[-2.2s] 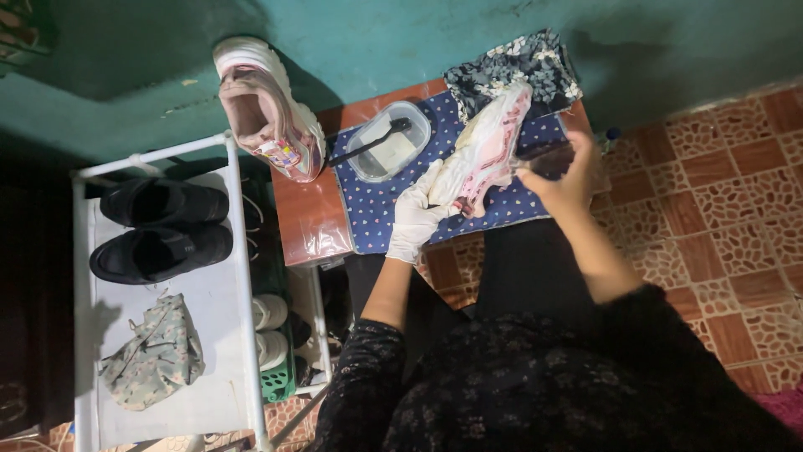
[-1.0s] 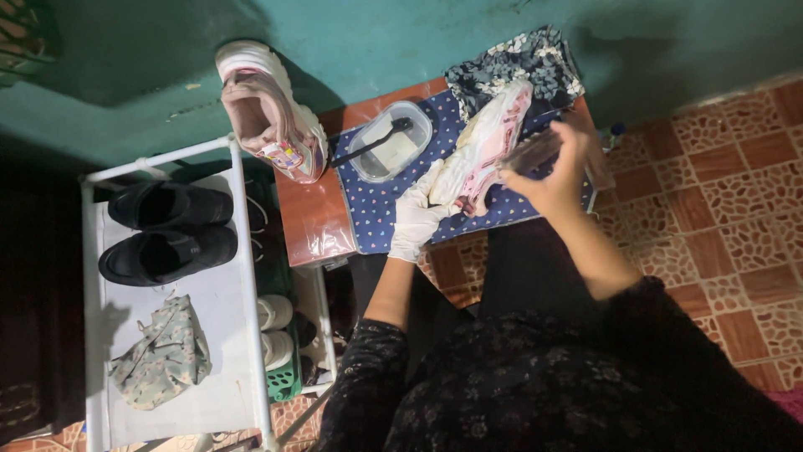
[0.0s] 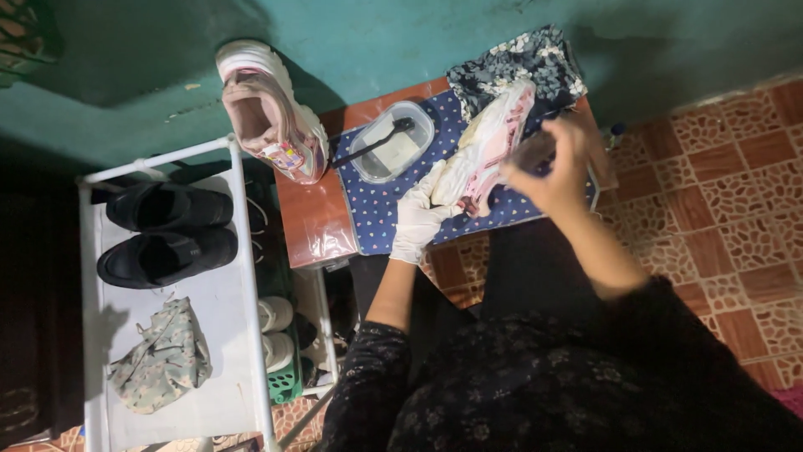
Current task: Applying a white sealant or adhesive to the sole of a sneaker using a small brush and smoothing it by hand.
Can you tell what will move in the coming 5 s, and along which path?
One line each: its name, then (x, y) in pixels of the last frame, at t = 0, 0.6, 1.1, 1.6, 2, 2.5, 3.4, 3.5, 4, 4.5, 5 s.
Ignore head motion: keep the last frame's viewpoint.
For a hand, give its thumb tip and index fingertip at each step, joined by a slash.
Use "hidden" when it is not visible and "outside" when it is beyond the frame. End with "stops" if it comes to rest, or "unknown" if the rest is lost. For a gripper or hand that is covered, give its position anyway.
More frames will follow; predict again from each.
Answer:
dark scrub brush: (531, 154) (572, 87) (547, 85) (545, 99) (538, 115) (556, 88) (533, 69) (532, 74) (513, 99) (524, 95) (495, 128)
right hand: (504, 169)/(544, 122) (572, 79)/(613, 50) (545, 70)/(568, 62) (531, 91)/(561, 78) (519, 130)/(555, 102) (553, 73)/(581, 58) (515, 69)/(548, 40) (511, 78)/(545, 45) (486, 115)/(525, 71) (498, 109)/(544, 52) (474, 146)/(505, 102)

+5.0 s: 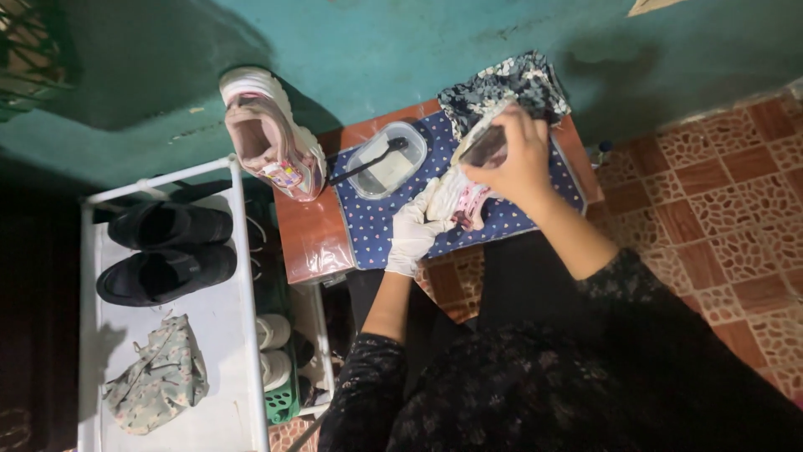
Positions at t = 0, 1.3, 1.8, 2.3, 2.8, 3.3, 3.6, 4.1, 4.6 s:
pink and white sneaker: (468, 175) (469, 163) (474, 164) (477, 159) (472, 158) (477, 156) (478, 151) (465, 162) (474, 157)
dark scrub brush: (483, 147) (482, 199) (454, 233) (435, 232) (457, 188) (437, 217) (439, 207) (473, 172) (454, 211)
right hand: (464, 165)/(492, 123) (473, 228)/(485, 169) (449, 261)/(447, 212) (426, 256)/(427, 222) (442, 212)/(456, 164) (425, 246)/(429, 200) (424, 232)/(433, 187) (455, 198)/(475, 147) (446, 240)/(444, 193)

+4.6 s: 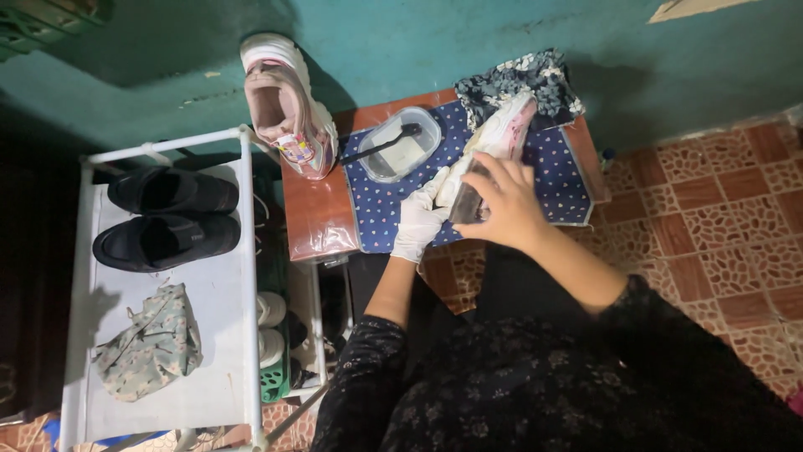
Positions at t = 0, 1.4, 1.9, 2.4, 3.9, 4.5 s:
pink and white sneaker: (491, 147) (503, 159) (492, 180) (481, 176) (483, 171) (485, 169)
dark scrub brush: (469, 197) (604, 165) (595, 168) (514, 200) (511, 206) (508, 207)
left hand: (456, 206)/(447, 170) (486, 224)/(477, 146) (470, 237)/(459, 167) (466, 241)/(455, 185) (473, 238)/(451, 178) (474, 237)/(454, 178)
right hand: (459, 226)/(462, 177) (582, 175)/(635, 147) (576, 178)/(625, 148) (491, 218)/(525, 167) (487, 223)/(521, 196) (490, 225)/(519, 199)

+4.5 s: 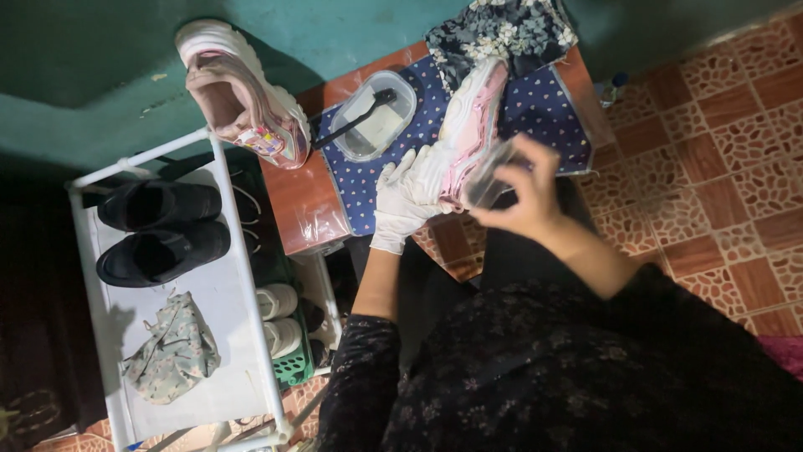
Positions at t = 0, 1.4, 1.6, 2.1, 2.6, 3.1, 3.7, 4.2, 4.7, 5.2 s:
dark scrub brush: (492, 177) (520, 140) (492, 170) (513, 148) (499, 168) (499, 165) (506, 156) (486, 190) (477, 207) (481, 209)
left hand: (460, 213)/(433, 150) (392, 166)/(416, 150) (388, 162)/(416, 144) (382, 165)/(411, 146) (387, 164)/(412, 148) (390, 162)/(416, 147) (383, 154)/(416, 140) (386, 151)/(419, 142) (397, 152)/(423, 145) (413, 161)/(429, 151)
right hand: (476, 198)/(501, 168) (491, 163)/(533, 124) (477, 182)/(515, 141) (487, 173)/(524, 127) (473, 189)/(509, 150) (479, 181)/(515, 141) (477, 188)/(509, 148) (463, 219)/(470, 198) (471, 242)/(467, 227) (476, 237)/(469, 223)

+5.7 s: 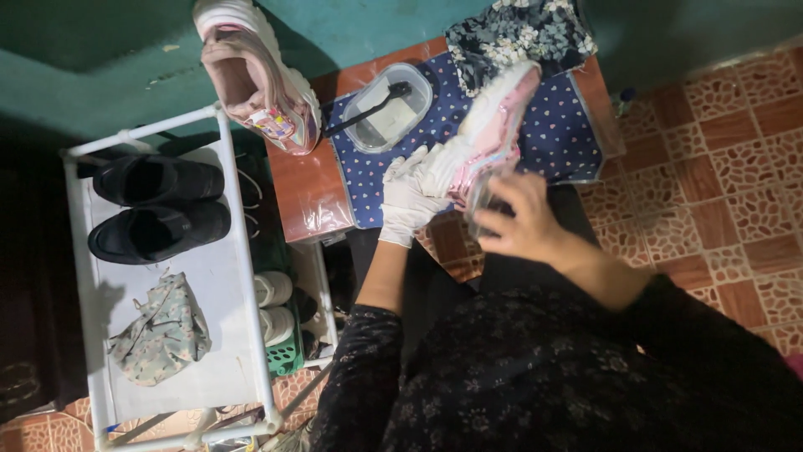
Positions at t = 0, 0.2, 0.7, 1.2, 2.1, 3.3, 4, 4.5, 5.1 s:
dark scrub brush: (487, 205) (489, 194) (485, 211) (485, 197) (486, 211) (486, 236) (511, 173) (523, 175) (587, 152)
left hand: (443, 172)/(446, 155) (449, 179)/(445, 158) (461, 205)/(446, 165) (466, 211)/(439, 155) (460, 212)/(441, 154) (455, 205)/(438, 156) (450, 203)/(438, 153) (443, 205)/(418, 149) (465, 198)/(389, 151)
right hand: (475, 235)/(473, 216) (477, 231)/(475, 213) (473, 250)/(465, 231) (474, 232)/(469, 217) (474, 246)/(470, 225) (479, 258)/(468, 238) (491, 198)/(527, 155) (501, 205)/(543, 158) (559, 174)/(619, 137)

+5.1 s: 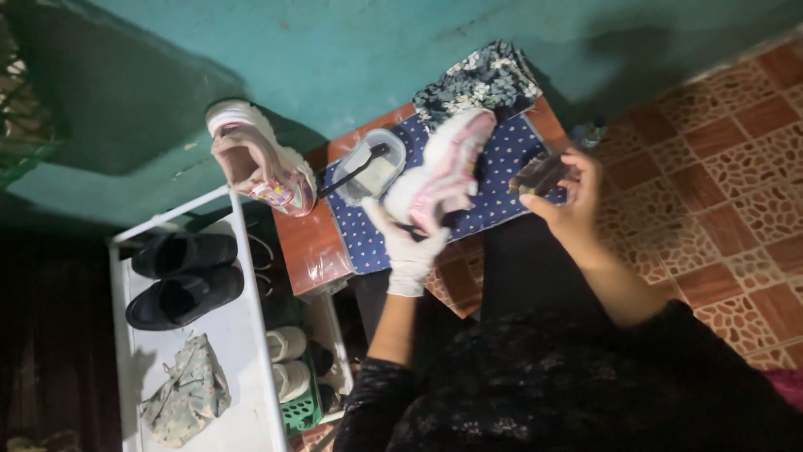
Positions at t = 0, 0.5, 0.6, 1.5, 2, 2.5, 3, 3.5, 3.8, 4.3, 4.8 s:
pink and white sneaker: (440, 173) (439, 180) (438, 181) (439, 184) (438, 183) (438, 183) (432, 183) (445, 183) stops
dark scrub brush: (541, 175) (530, 139) (525, 140) (476, 180) (489, 165) (490, 167) (463, 188) (467, 199) (478, 198) (492, 195) (484, 204)
left hand: (443, 230)/(370, 198) (425, 230)/(348, 201) (424, 230)/(350, 200) (432, 244)/(371, 210) (429, 237)/(362, 203) (432, 241)/(369, 210) (425, 235)/(355, 209) (442, 232)/(388, 204) (446, 235)/(392, 208) (448, 235)/(393, 209) (450, 240)/(395, 209)
right hand: (521, 197)/(565, 158) (505, 166)/(555, 128) (499, 165)/(548, 127) (463, 198)/(495, 159) (467, 188)/(502, 149) (468, 194)/(503, 149) (448, 216)/(475, 169) (457, 221)/(481, 176) (467, 220)/(490, 181) (474, 226)/(499, 184) (471, 233)/(493, 188)

